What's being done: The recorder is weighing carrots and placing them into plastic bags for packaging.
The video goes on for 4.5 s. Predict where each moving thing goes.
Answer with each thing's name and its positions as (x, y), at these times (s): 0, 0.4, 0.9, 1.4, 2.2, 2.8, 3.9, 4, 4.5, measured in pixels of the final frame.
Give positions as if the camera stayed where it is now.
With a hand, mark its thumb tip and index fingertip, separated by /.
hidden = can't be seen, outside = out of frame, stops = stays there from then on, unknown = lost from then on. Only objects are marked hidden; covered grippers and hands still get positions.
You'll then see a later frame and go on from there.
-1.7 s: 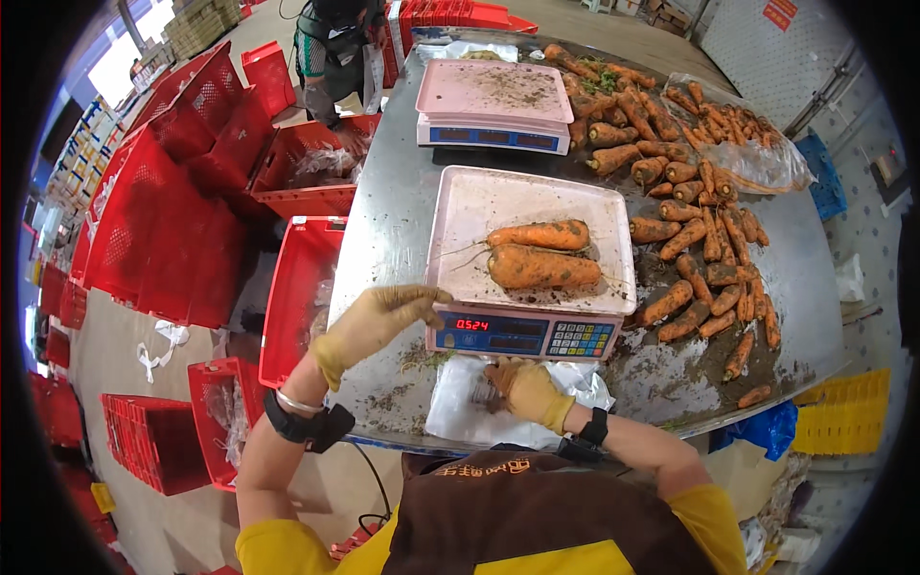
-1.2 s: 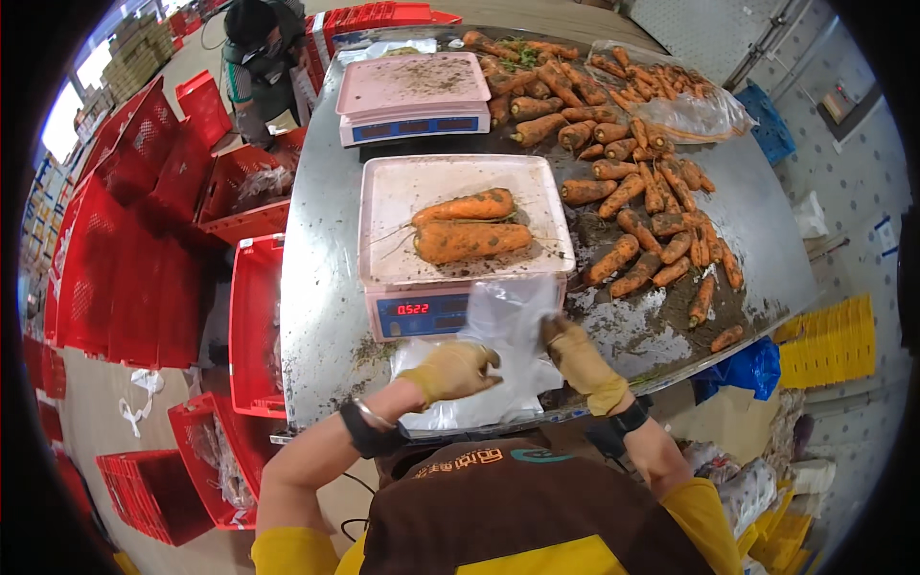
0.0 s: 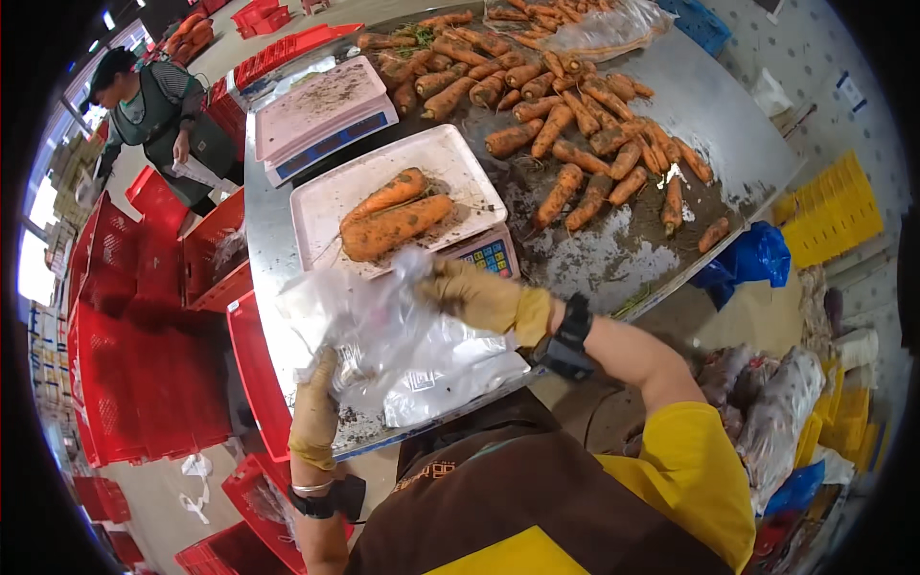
slender carrot with a thin root: (385, 196) (385, 196) (385, 196) (385, 196) (385, 196) (385, 196) (455, 339) (456, 340) hidden
thick orange carrot: (397, 229) (397, 229) (397, 229) (397, 229) (397, 229) (397, 229) (463, 359) (465, 357) hidden
clear plastic bag with a label: (359, 319) (396, 308) (390, 289) (333, 278) (363, 189) (397, 209) (458, 345) (459, 345) (451, 365)
left hand: (330, 350)/(348, 328) (347, 334)/(365, 321) (406, 324)/(401, 301) (247, 332)/(243, 299) (266, 227)/(283, 211) (356, 255)/(341, 228) (343, 386)/(355, 390) (339, 381)/(357, 385) (441, 391)/(449, 327)
right hand: (435, 297)/(413, 291) (469, 296)/(446, 295) (424, 323)/(405, 279) (412, 196)/(418, 185) (464, 127)/(445, 120) (465, 208)/(459, 195) (550, 290)/(521, 267) (543, 287)/(513, 267) (499, 362)/(421, 376)

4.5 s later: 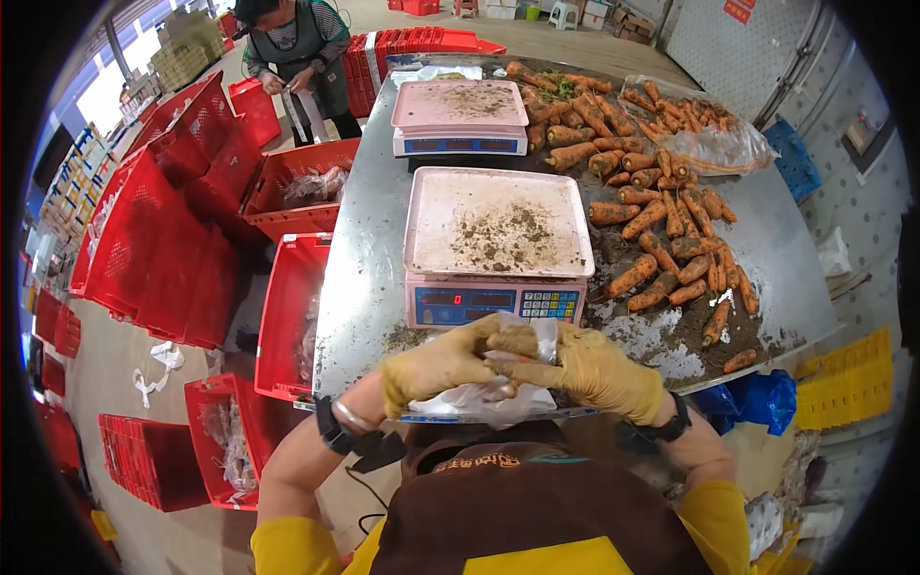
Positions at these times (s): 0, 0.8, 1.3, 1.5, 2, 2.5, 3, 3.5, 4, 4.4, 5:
clear plastic bag with a label: (515, 367) (491, 371) (497, 382) (494, 367) (455, 356) (277, 334) (308, 285) hidden hidden hidden hidden
large muddy carrot with a long root: (690, 246) (690, 246) (690, 246) (690, 246) (690, 246) (690, 246) (690, 246) (690, 246) (690, 246) (680, 247) (637, 302)
left hand: (506, 381)/(526, 335) (437, 349)/(460, 353) (502, 352)/(510, 336) (453, 341)/(472, 334) (429, 336)/(433, 333) (259, 337)/(265, 340) (267, 285)/(279, 283) (416, 355)/(425, 359) (595, 329)/(593, 338) (614, 317)/(610, 330) (649, 307)/(649, 311)
right hand: (556, 378)/(502, 360) (560, 359)/(542, 346) (536, 358)/(514, 319) (555, 322)/(543, 325) (514, 340)/(497, 305) (507, 343)/(499, 333) (472, 390)/(475, 367) (617, 308)/(608, 298) (631, 310)/(621, 294) (705, 256)/(699, 243) (675, 326)/(659, 323)

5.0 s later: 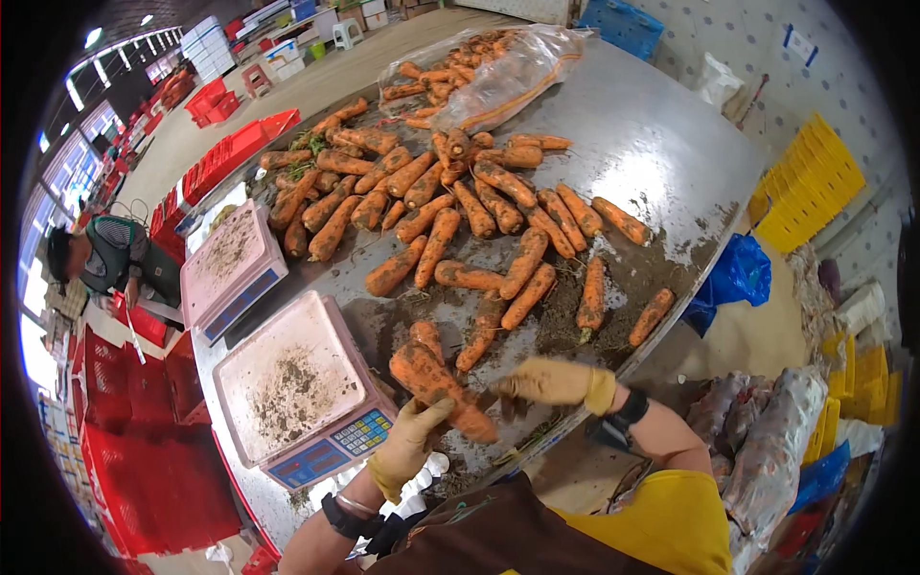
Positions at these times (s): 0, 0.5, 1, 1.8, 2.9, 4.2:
large muddy carrot with a long root: (438, 388) (382, 412) (384, 401) (261, 367) (250, 398) (271, 377)
smooth medium carrot: (528, 296) (528, 296) (561, 276) (301, 401) (282, 405) (282, 405)
crumpled clear plastic bag: (410, 489) (410, 489) (410, 489) (410, 489) (393, 482) (378, 472)
left hand: (444, 397)/(458, 390) (376, 427)/(394, 412) (375, 437)/(373, 405) (260, 391)/(262, 365) (232, 470)/(243, 456) (324, 521)/(329, 503)
right hand: (506, 381)/(492, 381) (527, 323)/(515, 319) (569, 264)/(573, 248) (326, 353)/(321, 353) (370, 485)/(357, 473) (281, 369)/(262, 340)

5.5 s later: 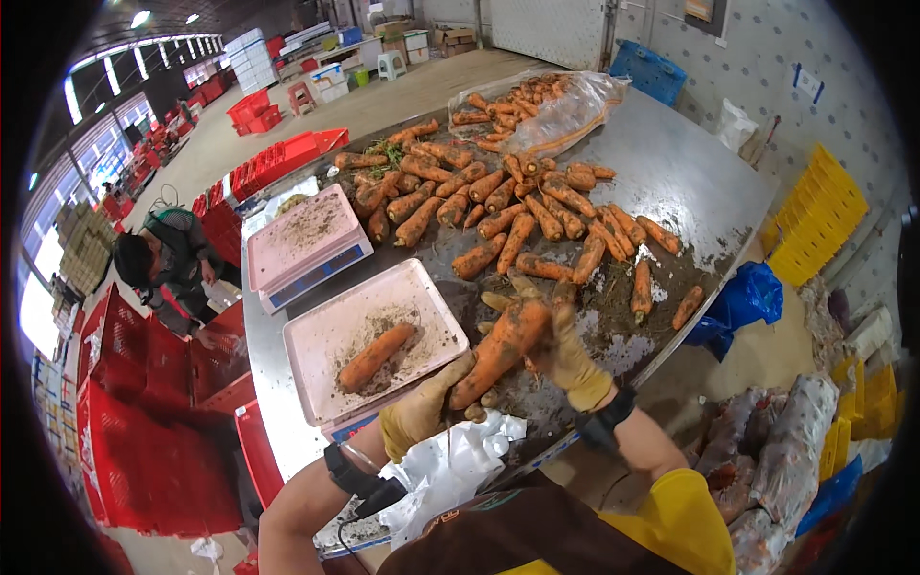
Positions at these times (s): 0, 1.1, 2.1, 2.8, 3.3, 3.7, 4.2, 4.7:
large muddy carrot with a long root: (502, 349) (366, 330) stops
smooth medium carrot: (375, 356) (375, 356) (375, 356) (374, 363) (484, 322) (589, 357) stops
crumpled clear plastic bag: (448, 463) (448, 463) (495, 365) (420, 481) (407, 478) (426, 468) (432, 458) (440, 459)
left hand: (467, 357)/(496, 368) (358, 346)/(342, 329) (451, 504)/(452, 481) (371, 468)/(382, 457) (372, 468)/(384, 464) (404, 461)/(408, 448) (420, 445)/(424, 435) (423, 444)/(428, 434)
right hand: (567, 298)/(518, 291) (487, 371)/(466, 354) (489, 363)/(476, 362) (392, 365)/(377, 345) (493, 343)/(494, 311) (617, 240)/(618, 238) (616, 252)/(615, 268) (580, 241)/(596, 236)

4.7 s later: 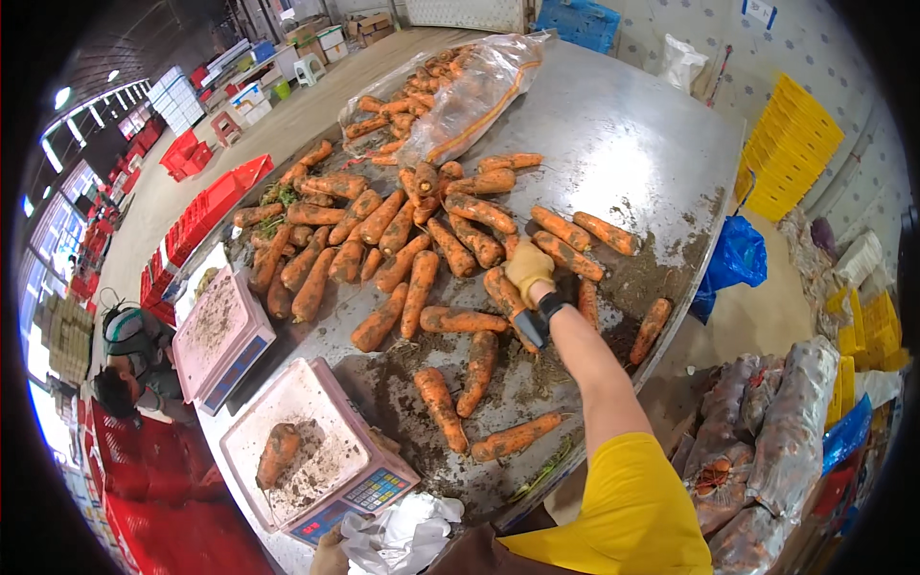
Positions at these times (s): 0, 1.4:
crumpled clear plastic bag: (391, 538) (402, 567)
left hand: (360, 544)/(366, 529) (380, 566)/(386, 549)
right hand: (504, 260)/(524, 247) (457, 272)/(441, 264)

